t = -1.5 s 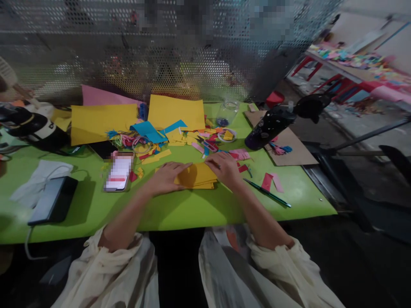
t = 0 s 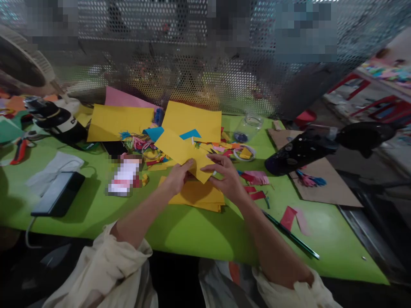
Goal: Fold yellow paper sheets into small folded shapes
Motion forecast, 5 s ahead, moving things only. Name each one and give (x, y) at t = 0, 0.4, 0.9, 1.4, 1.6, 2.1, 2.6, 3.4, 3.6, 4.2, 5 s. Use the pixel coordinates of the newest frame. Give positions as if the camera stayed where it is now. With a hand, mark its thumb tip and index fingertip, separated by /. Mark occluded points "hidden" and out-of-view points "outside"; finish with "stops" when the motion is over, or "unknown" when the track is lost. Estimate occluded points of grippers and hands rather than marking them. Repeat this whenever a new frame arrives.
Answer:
yellow paper sheet: (184, 153) (187, 154) (189, 155) (187, 160) (187, 159) (186, 156) (185, 155) (190, 150) (190, 151) (181, 143) (210, 160)
left hand: (194, 158)/(196, 155) (203, 164)/(206, 159) (206, 167)/(209, 164) (209, 168)/(208, 165) (207, 168)/(206, 164) (204, 166)/(204, 161) (205, 166)/(205, 161) (205, 168)/(202, 173) (205, 168)/(201, 173) (195, 158)/(192, 163) (201, 165)/(196, 174)
right hand: (210, 174)/(202, 170) (211, 166)/(215, 168) (214, 165)/(218, 168) (212, 166)/(219, 162) (213, 166)/(218, 164) (213, 165)/(218, 169) (214, 164)/(219, 169) (207, 169)/(213, 171) (205, 171)/(213, 177) (217, 162)/(221, 168) (207, 171)/(207, 163)

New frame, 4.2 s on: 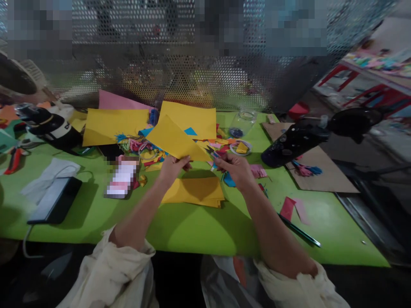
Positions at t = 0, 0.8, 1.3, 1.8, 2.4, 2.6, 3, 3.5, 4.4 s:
yellow paper sheet: (177, 141) (207, 156) (211, 162) (212, 169) (212, 171) (212, 171) (212, 172) (214, 159) (216, 160)
left hand: (192, 155)/(189, 160) (198, 161)/(194, 171) (203, 167)/(196, 178) (202, 169)/(195, 177) (202, 165)/(196, 176) (203, 166)/(195, 178) (203, 164)/(194, 176) (197, 163)/(195, 172) (204, 169)/(196, 177)
right hand: (214, 158)/(219, 164) (204, 167)/(204, 159) (205, 168)/(205, 160) (209, 166)/(212, 162) (211, 166)/(212, 165) (211, 167)/(212, 165) (209, 165)/(208, 161) (206, 164)/(207, 156) (208, 162)/(210, 155)

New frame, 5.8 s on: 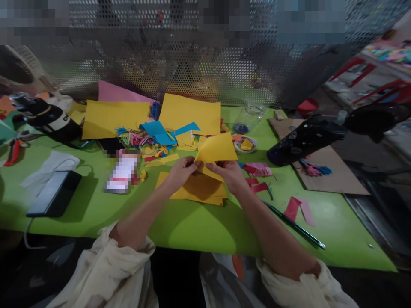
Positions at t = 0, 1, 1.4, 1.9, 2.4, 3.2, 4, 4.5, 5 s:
yellow paper sheet: (216, 153) (217, 155) (211, 155) (201, 171) (209, 153) (221, 152) (228, 156) (211, 154) (215, 152)
left hand: (205, 162)/(200, 168) (207, 161)/(198, 169) (200, 162)/(192, 171) (198, 173)/(194, 180) (197, 159)/(188, 169) (198, 161)/(195, 167) (199, 155)/(201, 177) (205, 162)/(199, 166) (206, 163)/(205, 161)
right hand: (205, 164)/(207, 157) (208, 161)/(210, 152) (219, 153)/(219, 154) (204, 169)/(202, 170) (239, 144)/(236, 145) (212, 158)/(214, 147) (214, 161)/(217, 153) (213, 163)/(211, 149) (207, 164)/(210, 155)

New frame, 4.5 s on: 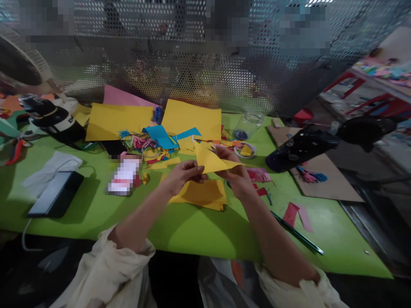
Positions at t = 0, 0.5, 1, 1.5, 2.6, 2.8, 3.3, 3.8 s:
yellow paper sheet: (213, 159) (217, 157) (207, 154) (199, 150) (196, 147) (197, 148) (200, 150) (202, 152)
small scissors: hidden hidden hidden (235, 173) (226, 153) (223, 160) (219, 163) (218, 164)
left hand: (207, 167)/(200, 171) (208, 168)/(206, 166) (202, 164)/(199, 161) (194, 158)/(193, 156) (192, 157)/(189, 155) (192, 157)/(190, 155) (195, 159)/(192, 158) (196, 160)/(193, 158)
right hand: (215, 167)/(212, 154) (209, 168)/(212, 160) (229, 158)/(231, 157) (235, 174)/(232, 172) (228, 157)/(224, 160) (223, 159)/(219, 166) (219, 162)/(214, 170) (218, 163)/(214, 171)

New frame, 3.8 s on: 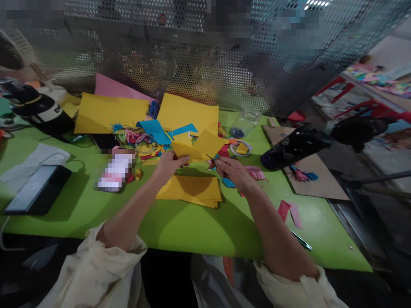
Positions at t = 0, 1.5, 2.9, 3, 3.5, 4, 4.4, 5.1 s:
yellow paper sheet: (198, 148) (200, 154) (197, 162) (197, 162) (191, 150) (204, 169) (206, 166) (204, 159)
left hand: (192, 156)/(189, 154) (197, 163)/(195, 158) (200, 169)/(198, 163) (200, 169)/(198, 164) (192, 157)/(190, 156) (192, 166)/(203, 158) (201, 163)/(195, 169) (201, 163)/(194, 168)
right hand: (214, 159)/(210, 167) (210, 161)/(218, 175) (207, 164)/(213, 173) (207, 164)/(210, 171) (211, 163)/(211, 161) (210, 165)/(205, 161) (212, 165)/(208, 163) (205, 171)/(203, 165)

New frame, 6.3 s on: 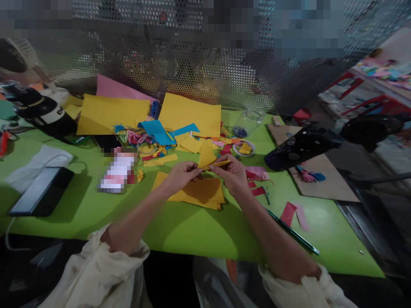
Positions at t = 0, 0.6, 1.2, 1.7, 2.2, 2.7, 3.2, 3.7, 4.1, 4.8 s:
yellow paper sheet: (209, 158) (209, 160) (210, 159) (207, 156) (212, 164) (214, 166) (214, 170) (214, 171) (213, 169) (211, 166)

